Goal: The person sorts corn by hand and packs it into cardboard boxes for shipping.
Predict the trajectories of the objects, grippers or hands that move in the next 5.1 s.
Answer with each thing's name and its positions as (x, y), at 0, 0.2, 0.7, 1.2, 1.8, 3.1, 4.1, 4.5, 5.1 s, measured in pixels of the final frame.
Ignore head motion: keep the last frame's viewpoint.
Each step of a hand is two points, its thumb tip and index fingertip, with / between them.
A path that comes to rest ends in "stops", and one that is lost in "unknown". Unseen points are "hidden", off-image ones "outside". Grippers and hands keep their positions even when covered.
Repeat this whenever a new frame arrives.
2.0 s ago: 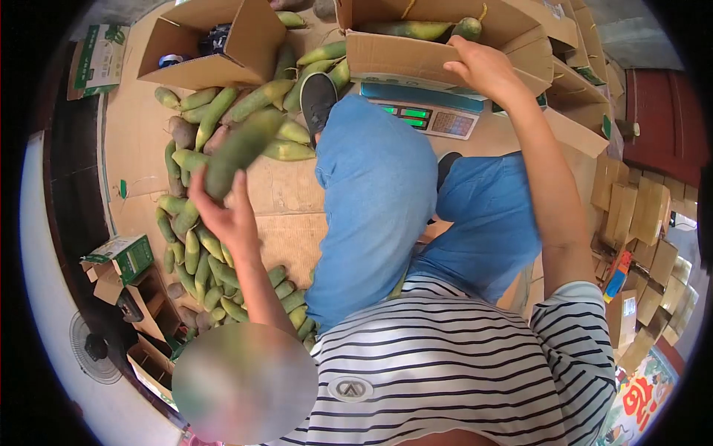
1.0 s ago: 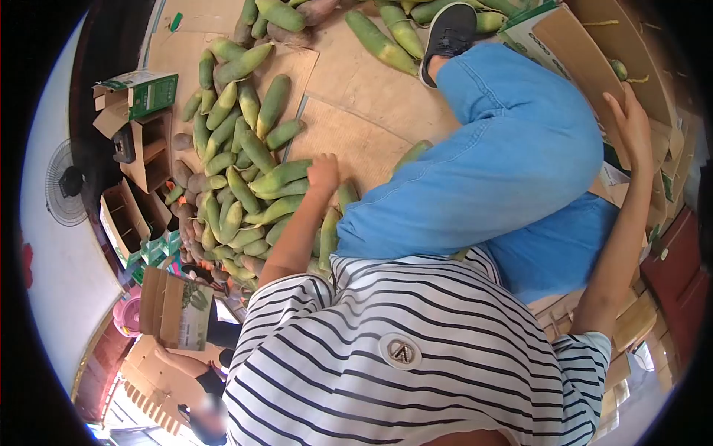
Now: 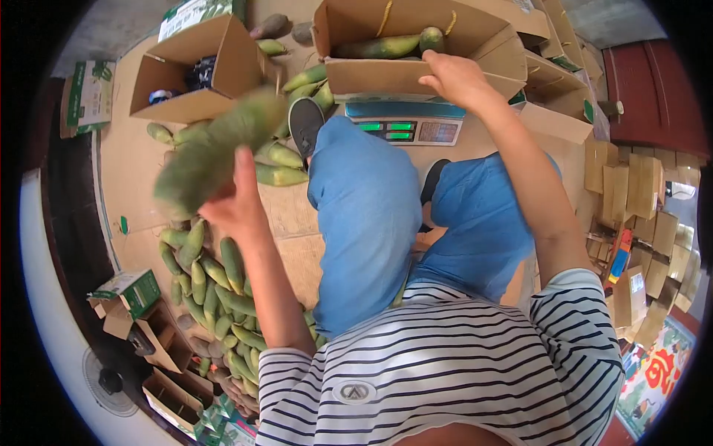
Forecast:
open cardboard box with yellow handles: (421, 54) (416, 53) (395, 62) (398, 62) (395, 59) (373, 57) (517, 250) (519, 269) (518, 267)
green radish: (217, 151) (345, 1) (445, 54) (445, 54) (445, 54) (445, 54) hidden hidden hidden
left hand: (238, 152)/(207, 144) (376, 9)/outside (492, 95)/(469, 53) (457, 60)/(432, 34) (403, 75)/(392, 49) (414, 88)/(412, 76) (579, 235)/(579, 234) (564, 177)/(568, 170) (534, 154)/(537, 143)
right hand: (423, 79)/(433, 64) (425, 80)/(434, 65) (423, 82)/(431, 64) (450, 53)/(460, 55) (436, 78)/(445, 71) (448, 23)/(452, 19) (574, 276)/(571, 281) (551, 303)/(545, 308) (553, 302)/(545, 306)

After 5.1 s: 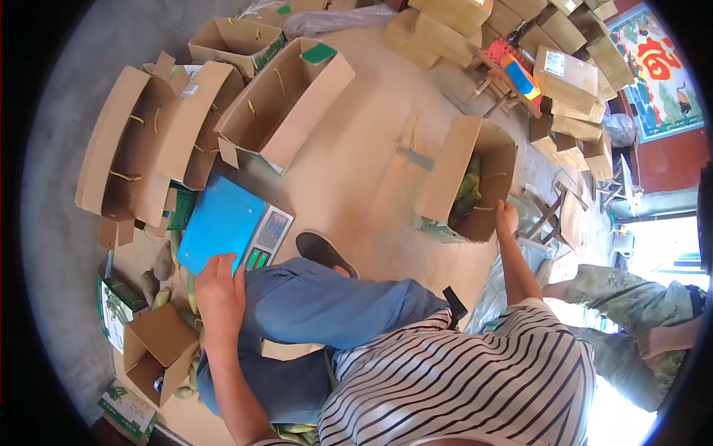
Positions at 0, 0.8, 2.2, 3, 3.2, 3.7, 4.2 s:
open cardboard box with yellow handles: (468, 181) (462, 196) stops
open cardboard box with yellow handles: (285, 104) (285, 104) (346, 145) (207, 231) (196, 248) stops
left hand: (238, 267)/(232, 259) (229, 284)/(216, 278) (223, 294)/(213, 284) (205, 304)/(195, 305) (215, 304)/(206, 305) (216, 301)/(210, 298) (238, 381)/(213, 374)
right hand: (499, 200)/(501, 207) (321, 128)/(307, 117) (410, 144)/(415, 140) (234, 156)/(241, 151) (209, 174)/(219, 169) (143, 257)/(133, 235) unknown

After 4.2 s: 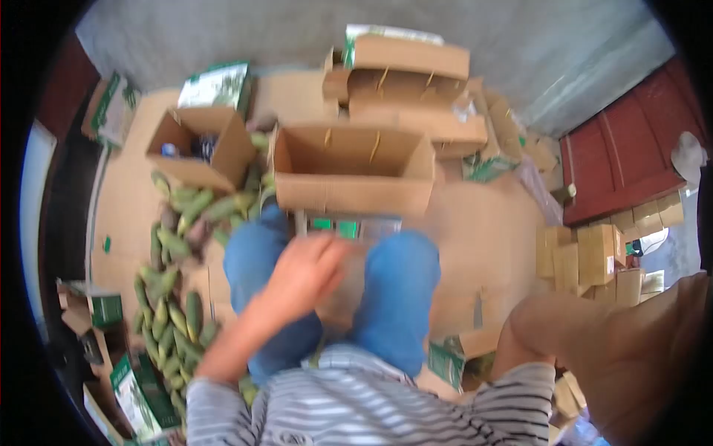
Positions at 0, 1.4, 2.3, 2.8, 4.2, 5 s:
green radish: hidden hidden hidden hidden (273, 413) (258, 401)
left hand: (341, 271)/(346, 246) (295, 440)/(298, 432) (279, 440)/(279, 437) (280, 439)/(277, 439) (277, 395)/(276, 392) (283, 406)/(267, 406)

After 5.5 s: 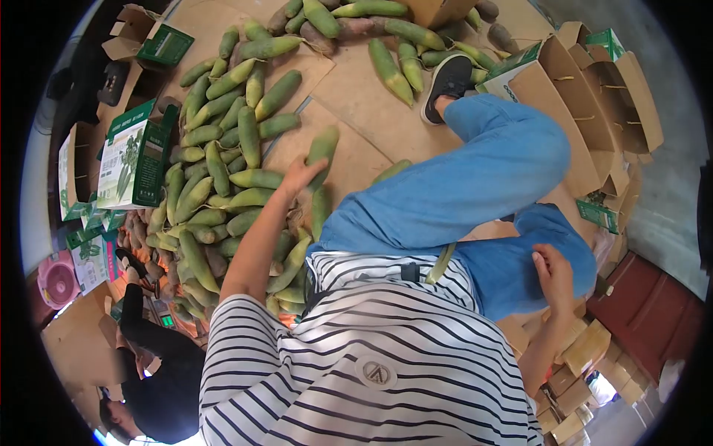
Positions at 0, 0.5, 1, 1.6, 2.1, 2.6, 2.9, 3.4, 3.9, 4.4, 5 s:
green radish: (322, 154) (391, 86) stops
green radish: (321, 210) (323, 206) (351, 128) (327, 86) stops
green radish: (292, 263) (292, 263) (292, 263) (304, 241) (363, 87) (351, 65) stops
green radish: (392, 172) (392, 172) (392, 172) (392, 172) (392, 172) (387, 179) (388, 178) (381, 104) (362, 100) stops
green radish: hidden hidden hidden hidden (314, 223) (314, 223) (314, 223) (314, 223) (314, 223) (317, 222) (367, 82)
left hand: (326, 163)/(319, 166) (330, 213)/(310, 204) (345, 130)/(333, 127) (312, 244)/(301, 236) (361, 94)/(341, 81) (372, 199)/(365, 185) (375, 198)/(366, 184) (356, 115)/(363, 103) (311, 237)/(296, 225) (327, 241)/(313, 230) (309, 176)/(297, 162)
right hand: (538, 254)/(539, 250) (562, 239)/(562, 234) (569, 201)/(569, 193) (501, 159)/(502, 139) (508, 152)/(509, 140) (511, 153)/(511, 143) (511, 154)/(512, 145) (511, 156)/(511, 147) (508, 154)/(507, 146) (505, 150)/(504, 142) (501, 145)/(500, 138)

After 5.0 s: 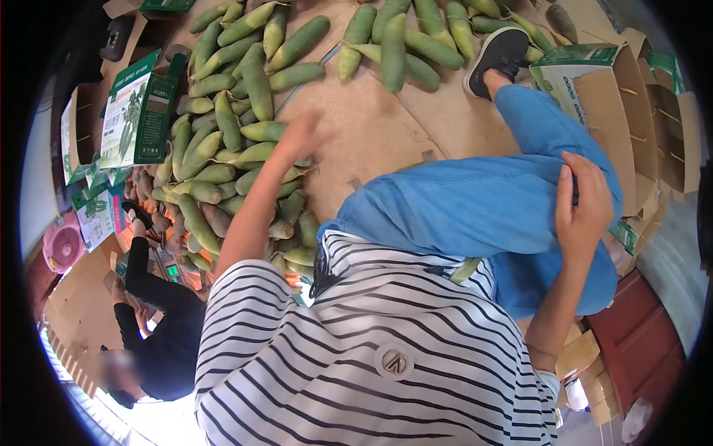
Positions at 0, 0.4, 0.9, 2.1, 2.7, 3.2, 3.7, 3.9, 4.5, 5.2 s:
green radish: hidden hidden (278, 220) (332, 46) stops
green radish: (266, 132) (266, 132) (266, 132) (277, 133) (360, 93) outside stops
green radish: (258, 154) (258, 154) (258, 154) (258, 154) (258, 154) (282, 127) (354, 71) (383, 28) (372, 19) (372, 19)
green radish: (258, 180) (258, 180) (258, 180) (258, 180) (258, 180) (258, 180) (258, 180) (258, 180) (292, 154) outside
left hand: (330, 141)/(317, 122) (276, 238)/(273, 207) (286, 245)/(285, 222) (262, 153)/(263, 139) (324, 89)/(337, 73) (288, 130)/(291, 117) (365, 83)/(352, 60) (355, 38)/(333, 26) (300, 163)/(297, 143) (313, 184)/(308, 158)
right hand: (568, 168)/(569, 158) (569, 169)/(571, 160) (575, 177)/(579, 169) (571, 167)/(574, 157) (570, 165)/(573, 156) (569, 162)/(572, 152) (565, 154)/(567, 143) (565, 158)/(566, 147) (568, 157)/(571, 145) (568, 159)/(572, 146)

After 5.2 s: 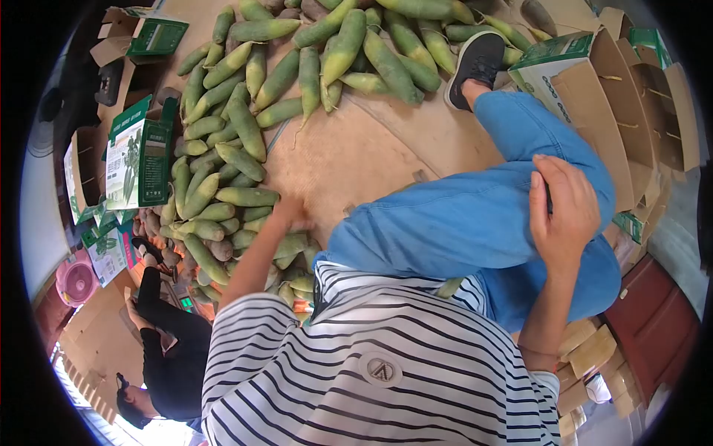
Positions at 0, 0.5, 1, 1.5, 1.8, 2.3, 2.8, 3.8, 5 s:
green radish: hidden (290, 222) (365, 51) stops
green radish: hidden hidden (277, 223) (274, 219) (280, 217) (284, 218) (380, 101) stops
green radish: hidden (311, 256) (311, 256) (311, 256) (311, 256) (311, 256) (311, 256) (329, 226) (378, 190)
left hand: (308, 216)/(302, 191) (310, 225)/(300, 205) (300, 120)/(279, 99) (296, 227)/(291, 212) (301, 240)/(304, 216) (302, 240)/(303, 220) (362, 99)/(345, 77) (334, 220)/(320, 211) (320, 259)/(315, 270)
right hand: (538, 175)/(542, 160) (533, 174)/(536, 161) (534, 173)/(536, 160) (527, 169)/(529, 157) (523, 165)/(526, 153) (527, 165)/(530, 154) (531, 172)/(533, 161) (512, 166)/(511, 156) unknown

